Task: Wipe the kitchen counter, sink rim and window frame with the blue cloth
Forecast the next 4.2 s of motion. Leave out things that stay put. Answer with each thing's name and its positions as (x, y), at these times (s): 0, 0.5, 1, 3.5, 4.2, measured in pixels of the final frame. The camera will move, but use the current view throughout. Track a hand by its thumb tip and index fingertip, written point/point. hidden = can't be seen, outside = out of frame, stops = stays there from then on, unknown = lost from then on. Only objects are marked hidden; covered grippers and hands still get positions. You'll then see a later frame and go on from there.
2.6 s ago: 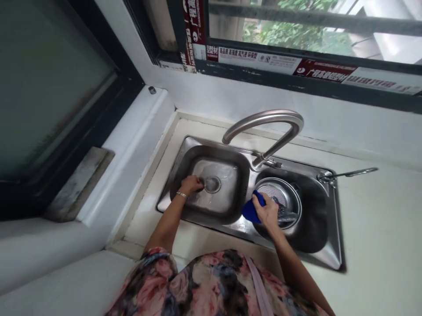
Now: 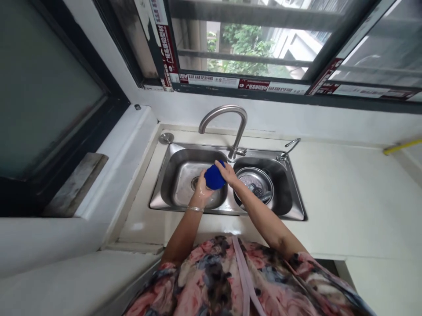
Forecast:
blue cloth: (214, 176) (202, 186) (215, 177) (398, 229) (355, 179)
right hand: (216, 158)/(219, 167) (199, 185)/(203, 183) (220, 166)/(219, 162) (390, 225)/(405, 220) (344, 180)/(352, 174)

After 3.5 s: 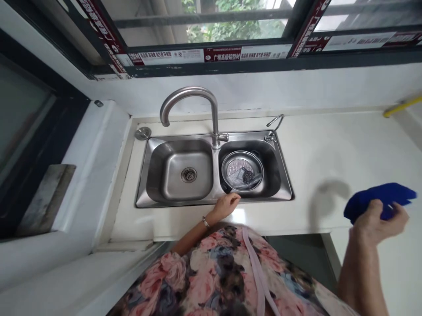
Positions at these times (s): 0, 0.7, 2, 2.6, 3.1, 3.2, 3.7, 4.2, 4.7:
blue cloth: (378, 201) (343, 152) (318, 200) (380, 200) (307, 183) (316, 195) outside outside (364, 157)
left hand: (236, 201)/(240, 200) (237, 194)/(235, 195) (237, 192)/(236, 193) (240, 191)/(239, 190) (256, 182)/(256, 181) (274, 173)/(274, 172) (295, 152)/(293, 152) (290, 154)/(286, 155) (294, 152)/(290, 154)
right hand: (371, 199)/(387, 192) (332, 154)/(341, 146) (312, 213)/(303, 205) (361, 192)/(374, 189) (293, 190)/(293, 177) (302, 202)/(302, 188) (420, 276)/outside outside (345, 156)/(351, 148)

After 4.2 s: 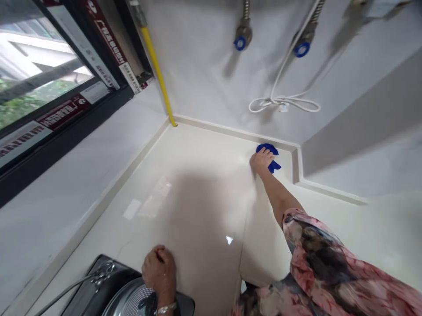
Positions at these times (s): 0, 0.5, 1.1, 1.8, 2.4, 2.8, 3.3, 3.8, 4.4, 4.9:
blue cloth: (268, 155) (200, 179) (273, 184) (284, 158) (232, 147) (197, 137) (188, 131) (171, 143) (135, 235) (172, 151)
right hand: (256, 154)/(262, 148) (192, 194)/(188, 183) (265, 189)/(263, 179) (275, 155)/(283, 152) (220, 148)/(226, 140) (187, 140)/(188, 132) (174, 133)/(177, 128) (159, 148)/(161, 142) (133, 260)/(120, 266) (161, 151)/(164, 146)

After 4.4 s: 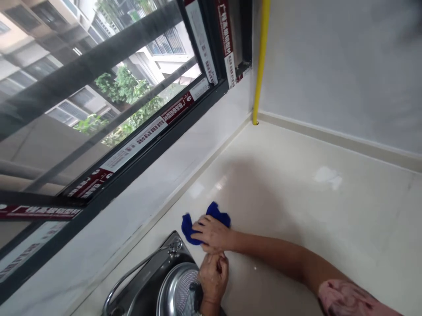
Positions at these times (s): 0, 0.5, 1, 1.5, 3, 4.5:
blue cloth: (204, 223) (251, 148) (223, 165) (188, 192) (172, 223) outside
left hand: (219, 256)/(223, 259) (219, 260)/(225, 262) (221, 261)/(227, 262) (221, 261)/(227, 260) (228, 263)/(231, 266) (231, 269)/(233, 260)
right hand: (200, 247)/(190, 244) (240, 146)/(242, 141) (214, 164)/(219, 153) (179, 207)/(172, 201) (165, 241)/(157, 237) outside

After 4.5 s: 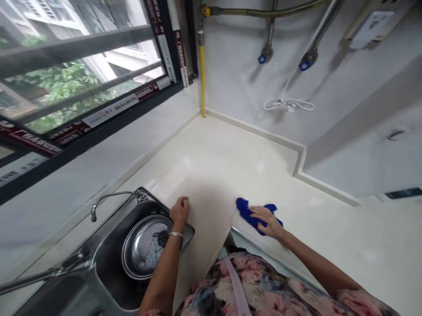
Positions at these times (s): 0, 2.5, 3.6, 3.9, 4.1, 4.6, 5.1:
blue cloth: (257, 215) (279, 174) (227, 176) (224, 213) (258, 222) (243, 195) (202, 242)
right hand: (255, 223)/(246, 218) (271, 169)/(277, 164) (220, 183)/(218, 173) (220, 227)/(211, 216) (255, 230)/(247, 218) (236, 198)/(239, 187) (203, 255)/(195, 245)

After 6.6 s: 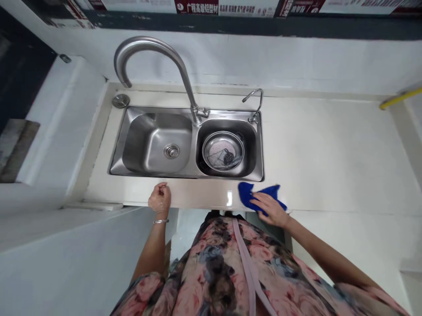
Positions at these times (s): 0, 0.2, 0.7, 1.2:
blue cloth: (260, 197) (270, 199) (203, 190) (153, 186)
right hand: (259, 209)/(247, 201) (269, 212)/(257, 202) (202, 207)/(190, 200) (150, 201)/(139, 193)

